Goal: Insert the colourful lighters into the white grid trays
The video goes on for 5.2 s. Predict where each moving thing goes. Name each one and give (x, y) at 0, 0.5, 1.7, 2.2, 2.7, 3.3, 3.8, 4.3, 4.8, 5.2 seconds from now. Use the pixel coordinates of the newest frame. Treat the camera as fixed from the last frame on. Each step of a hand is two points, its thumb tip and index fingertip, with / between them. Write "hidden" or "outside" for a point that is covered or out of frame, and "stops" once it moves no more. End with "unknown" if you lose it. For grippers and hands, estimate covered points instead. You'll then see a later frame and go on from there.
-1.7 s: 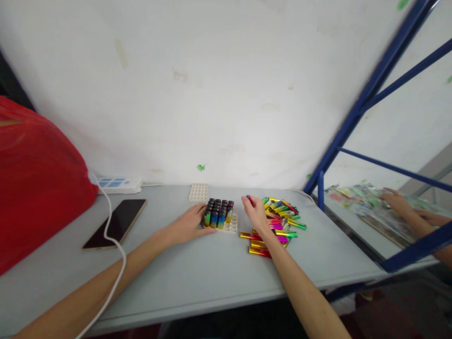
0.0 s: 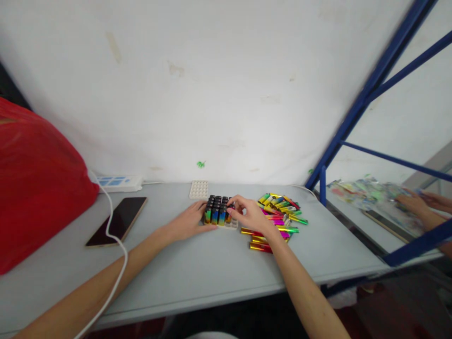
green and gold lighter: hidden hidden (256, 198) (253, 191) (250, 198) (247, 196) (232, 214) (230, 218) stops
right hand: (225, 210)/(226, 209) (224, 212)/(228, 211) (253, 200)/(255, 199) (247, 192)/(245, 188) (237, 190)/(246, 206) (235, 190)/(238, 201) (226, 208)/(231, 210) (222, 218)/(232, 210) (255, 193)/(254, 193) (260, 201)/(255, 195)

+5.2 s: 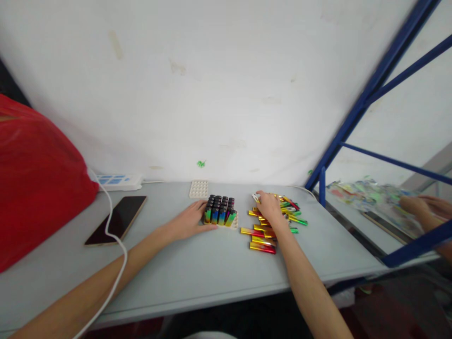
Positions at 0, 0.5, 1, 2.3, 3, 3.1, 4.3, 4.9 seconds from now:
pink and gold lighter: (256, 198) (255, 191) (241, 203) (246, 200) (236, 207) stops
right hand: (260, 201)/(255, 195) (249, 192)/(249, 191) (237, 196)/(238, 202) (239, 185)/(243, 203) (232, 202)/(236, 202) (232, 203)/(237, 203) (251, 200)/(245, 195) (260, 201)/(252, 194)

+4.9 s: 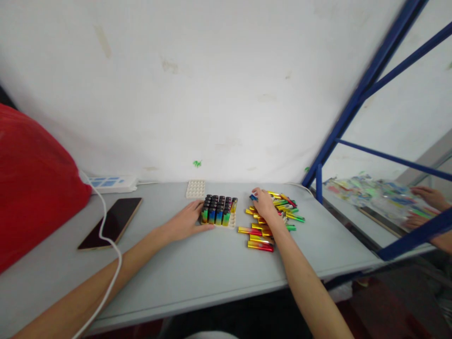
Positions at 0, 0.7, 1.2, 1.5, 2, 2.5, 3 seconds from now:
blue and gold lighter: (254, 198) (247, 194) (246, 199) (246, 194) (236, 205) stops
right hand: (258, 200)/(250, 193) (236, 186)/(241, 201) (233, 193)/(243, 205) (236, 189)/(236, 197) (228, 201)/(230, 202) (230, 202)/(232, 202) (236, 194)/(237, 200)

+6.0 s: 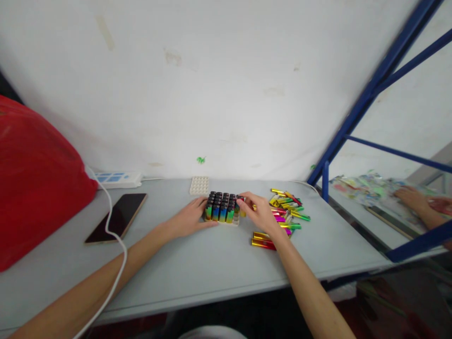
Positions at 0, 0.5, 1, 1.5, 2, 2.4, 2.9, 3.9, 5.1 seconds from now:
right hand: (233, 200)/(235, 202) (234, 203)/(236, 204) (233, 203)/(236, 204) (235, 203)/(237, 202) (235, 203)/(235, 203) (235, 203)/(237, 203) (236, 203)/(236, 203) (266, 198)/(263, 197) unknown

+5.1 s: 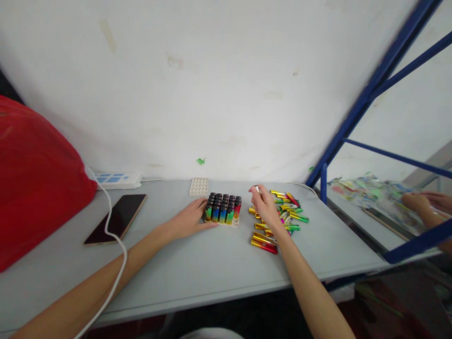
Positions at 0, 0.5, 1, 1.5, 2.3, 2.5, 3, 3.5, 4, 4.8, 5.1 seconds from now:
silver and gold lighter: hidden (248, 201) (250, 201) (251, 197) (236, 213) stops
green and gold lighter: hidden hidden hidden hidden hidden hidden (267, 200) (265, 194) (255, 185) (253, 198) (252, 203)

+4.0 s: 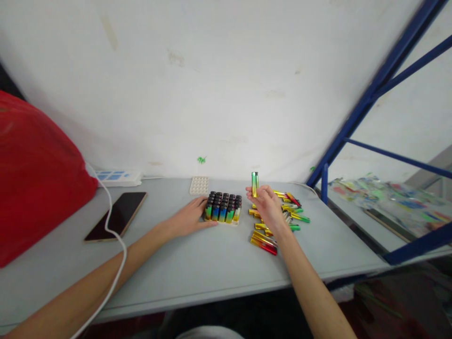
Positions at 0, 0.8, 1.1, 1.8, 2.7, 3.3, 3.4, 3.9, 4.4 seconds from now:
green and gold lighter: (255, 185) (253, 198) (252, 203) (252, 200) (238, 216) (237, 216) (237, 216) (237, 217) (236, 211)
right hand: (252, 186)/(258, 190) (248, 185)/(251, 202) (246, 189)/(251, 208) (247, 186)/(249, 206) (233, 209)/(237, 208) (236, 213)/(240, 211) (237, 212)/(239, 209) (237, 213)/(240, 209) (254, 189)/(256, 194)

